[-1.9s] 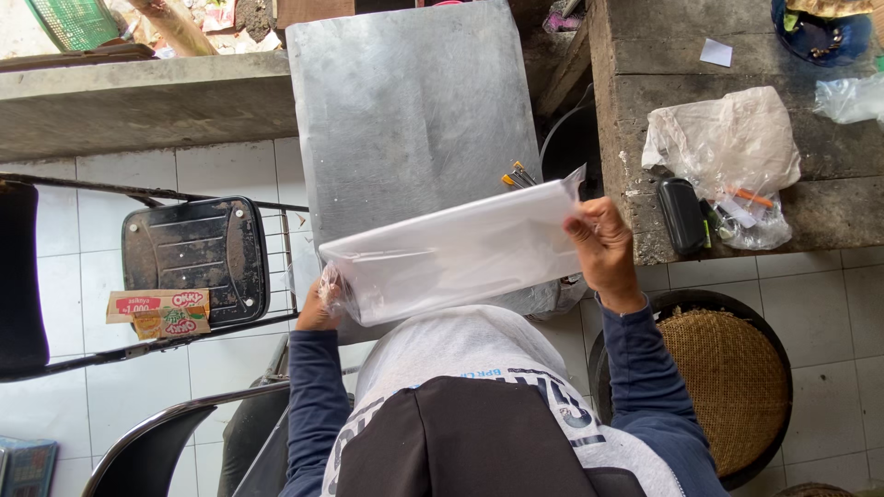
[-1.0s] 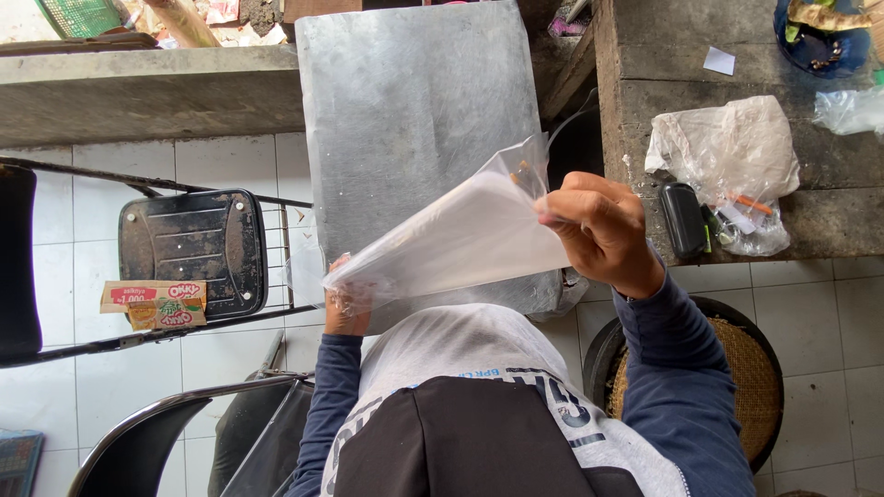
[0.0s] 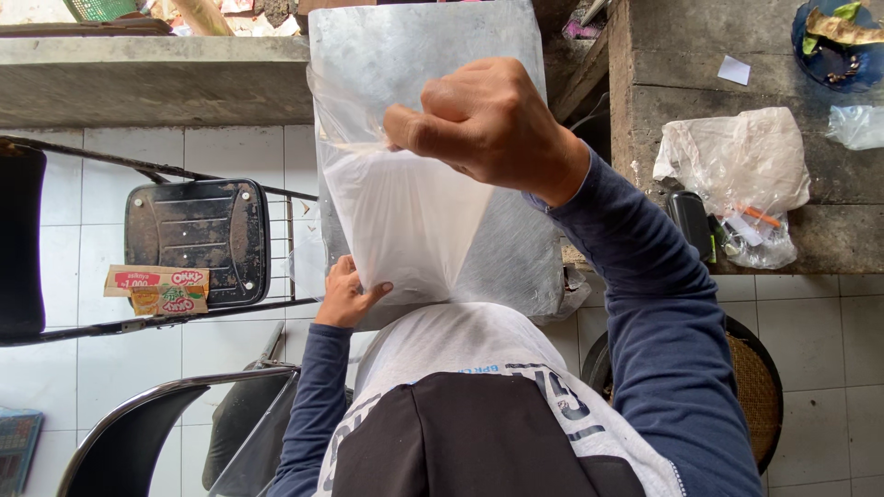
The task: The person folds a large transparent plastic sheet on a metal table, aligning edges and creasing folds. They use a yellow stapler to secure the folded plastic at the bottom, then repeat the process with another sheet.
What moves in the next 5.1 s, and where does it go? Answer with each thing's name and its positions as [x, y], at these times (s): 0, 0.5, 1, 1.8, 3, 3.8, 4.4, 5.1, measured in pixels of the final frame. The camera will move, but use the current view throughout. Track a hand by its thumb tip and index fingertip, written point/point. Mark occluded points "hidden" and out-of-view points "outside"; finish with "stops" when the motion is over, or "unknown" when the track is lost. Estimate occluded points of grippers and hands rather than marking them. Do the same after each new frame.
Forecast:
pack of clear plastic bags: [407, 214] [406, 190] [388, 167] [388, 167] [387, 165] [403, 184] [412, 199] [432, 193]
large transparent plastic sheet: hidden hidden hidden hidden hidden hidden [446, 208] [707, 340]
left hand: [389, 286]/[379, 270] [390, 238]/[387, 232] [391, 203]/[341, 179] [269, 240]/[234, 229] [377, 208]/[393, 207] [383, 207]/[410, 199] [375, 186]/[429, 176] [432, 217]/[420, 206]
right hand: [390, 139]/[394, 122] [413, 37]/outside [499, 163]/[452, 156] [472, 253]/[467, 242] [420, 254]/[428, 246] [481, 228]/[479, 216] [511, 167]/[522, 163] [849, 176]/[842, 163]

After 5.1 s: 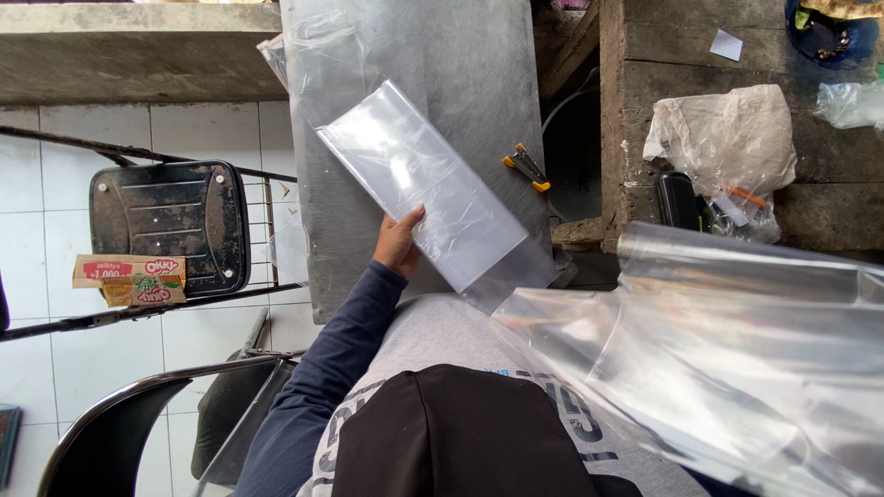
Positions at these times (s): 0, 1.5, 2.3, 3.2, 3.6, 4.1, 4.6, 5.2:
pack of clear plastic bags: [421, 186] [211, 171] [513, 137] [687, 93] [686, 81] [701, 105] stops
large transparent plastic sheet: [704, 352] [407, 148] [376, 139] [387, 156] [372, 149] [369, 148] [378, 171] [397, 129]
left hand: [421, 211]/[409, 199] [228, 227]/[185, 192] [398, 210]/[382, 178] [359, 211]/[296, 190] [340, 206]/[277, 194] [326, 177]/[326, 177] [373, 177]/[342, 165] [413, 208]/[420, 199]
right hand: [855, 187]/[848, 172] [471, 257]/[477, 218] [522, 195]/[533, 162] [697, 135]/[721, 113] [650, 138]/[670, 112] [440, 172]/[436, 146] [441, 141]/[452, 133] [406, 225]/[425, 221]

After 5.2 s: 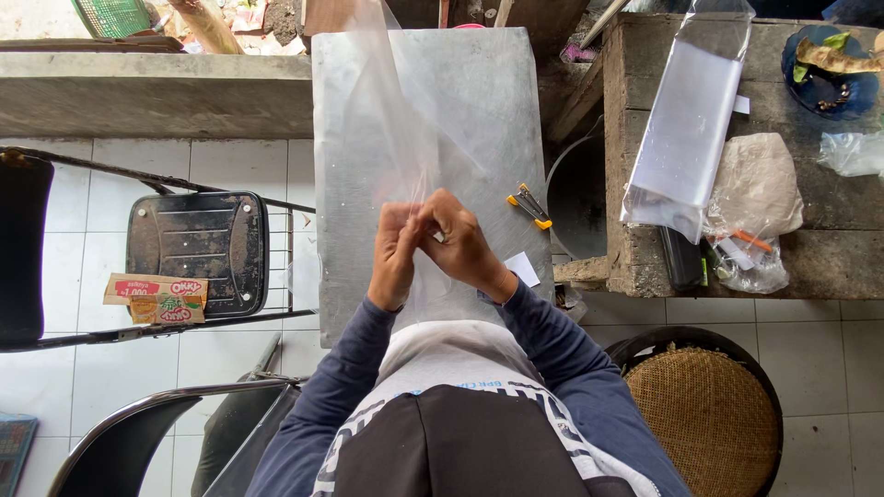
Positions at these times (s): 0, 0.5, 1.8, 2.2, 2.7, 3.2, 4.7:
large transparent plastic sheet: [401, 145] [372, 170] [446, 176] [521, 159] [521, 163] [433, 142] [429, 156]
left hand: [414, 218]/[421, 210] [268, 148]/[269, 148] [544, 321]/[571, 314] [530, 352]/[543, 346] [464, 300]/[472, 292] [435, 215]/[398, 183] [383, 226]/[365, 195]
right hand: [406, 232]/[423, 229] [452, 137]/[468, 142] [409, 87]/[423, 38] [416, 65]/[417, 31] [425, 87]/[427, 62] [386, 63]/[427, 9] [491, 177]/[504, 170]

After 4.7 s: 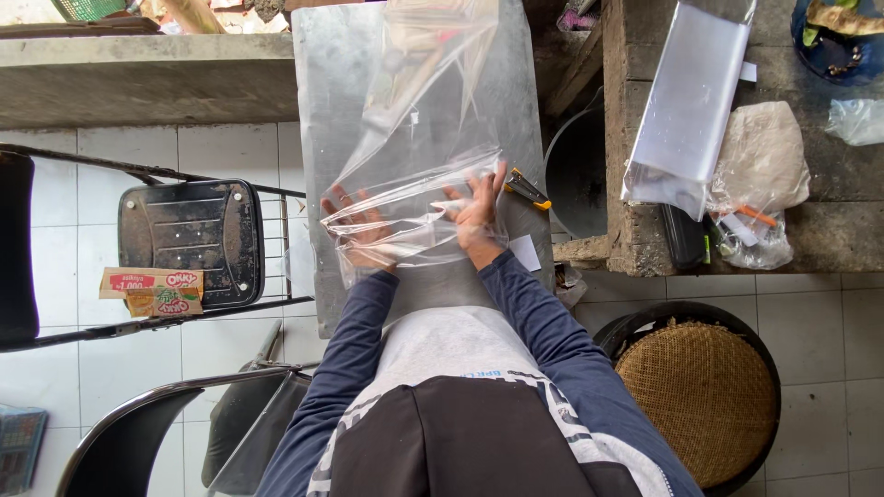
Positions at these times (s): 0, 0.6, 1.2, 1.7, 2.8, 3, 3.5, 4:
large transparent plastic sheet: [421, 145] [413, 158] [418, 156] [405, 156] [415, 155] [410, 159] [401, 156] [402, 157]
left hand: [378, 219]/[357, 189] [426, 268]/[420, 235] [436, 198]/[444, 180] [401, 181]/[376, 149] [406, 186]/[379, 152] [399, 172]/[379, 143] [324, 109]/[288, 83] [300, 95]/[286, 96]
right hand: [486, 168]/[501, 158] [423, 263]/[413, 236] [464, 175]/[483, 144] [416, 176]/[427, 126] [513, 171]/[520, 147] [454, 148]/[456, 132] [441, 98]/[457, 67] [472, 60]/[474, 56]

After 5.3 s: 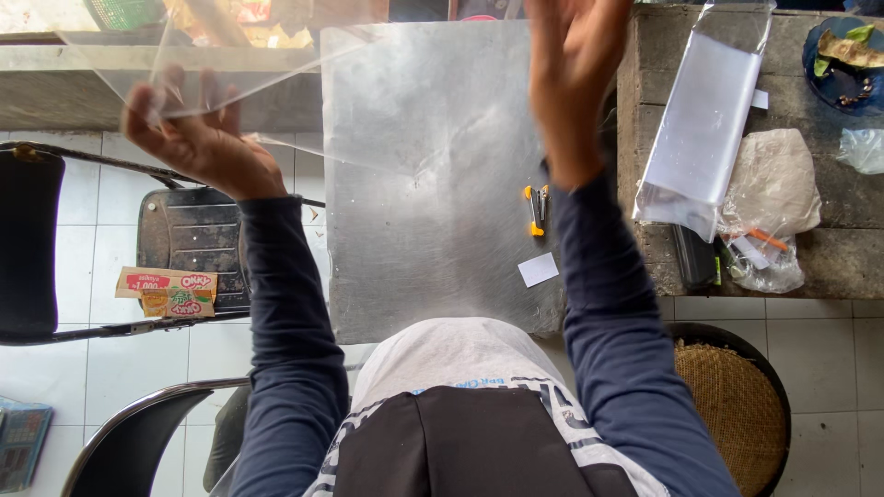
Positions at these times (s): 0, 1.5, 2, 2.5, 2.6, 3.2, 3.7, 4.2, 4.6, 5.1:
large transparent plastic sheet: [318, 90] [445, 178] [415, 155] [415, 159] [412, 159] [412, 161] [413, 161] [416, 160] [422, 154] [429, 152]
left hand: [168, 95]/[142, 88] [370, 275]/[347, 259] [411, 278]/[386, 264] [360, 220]/[347, 223] [359, 226]/[346, 229] [329, 215]/[325, 228] [337, 223]/[335, 230] [341, 207]/[324, 204] [366, 211]/[359, 210] [365, 213]/[357, 205]
right hand: [525, 47]/[560, 12] [500, 201]/[519, 172] [482, 207]/[492, 188] [492, 206]/[496, 205] [492, 208]/[496, 208] [496, 202]/[501, 204] [497, 203]/[502, 205] [496, 202]/[503, 204] [509, 193]/[516, 198] [506, 195]/[520, 183]

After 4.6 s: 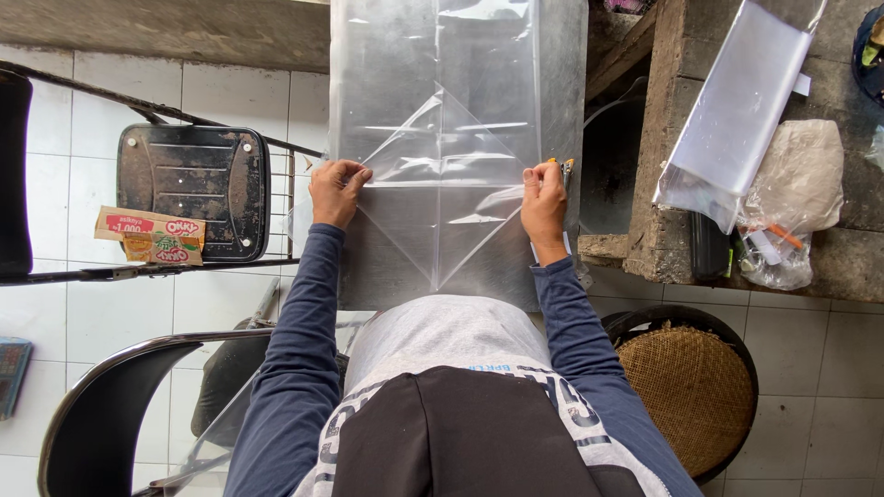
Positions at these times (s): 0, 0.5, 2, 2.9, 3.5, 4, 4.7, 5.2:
left hand: [370, 175]/[363, 174] [369, 176]/[360, 167] [460, 291]/[462, 220] [383, 201]/[345, 170] [432, 255]/[443, 223] [424, 220]/[417, 215] [417, 219]/[414, 203] [425, 223]/[417, 229]
right hand: [527, 171]/[534, 177] [525, 173]/[542, 162] [437, 103]/[454, 60] [473, 188]/[501, 149] [478, 251]/[467, 224] [475, 210]/[477, 211] [473, 208]/[479, 198] [468, 222]/[481, 229]

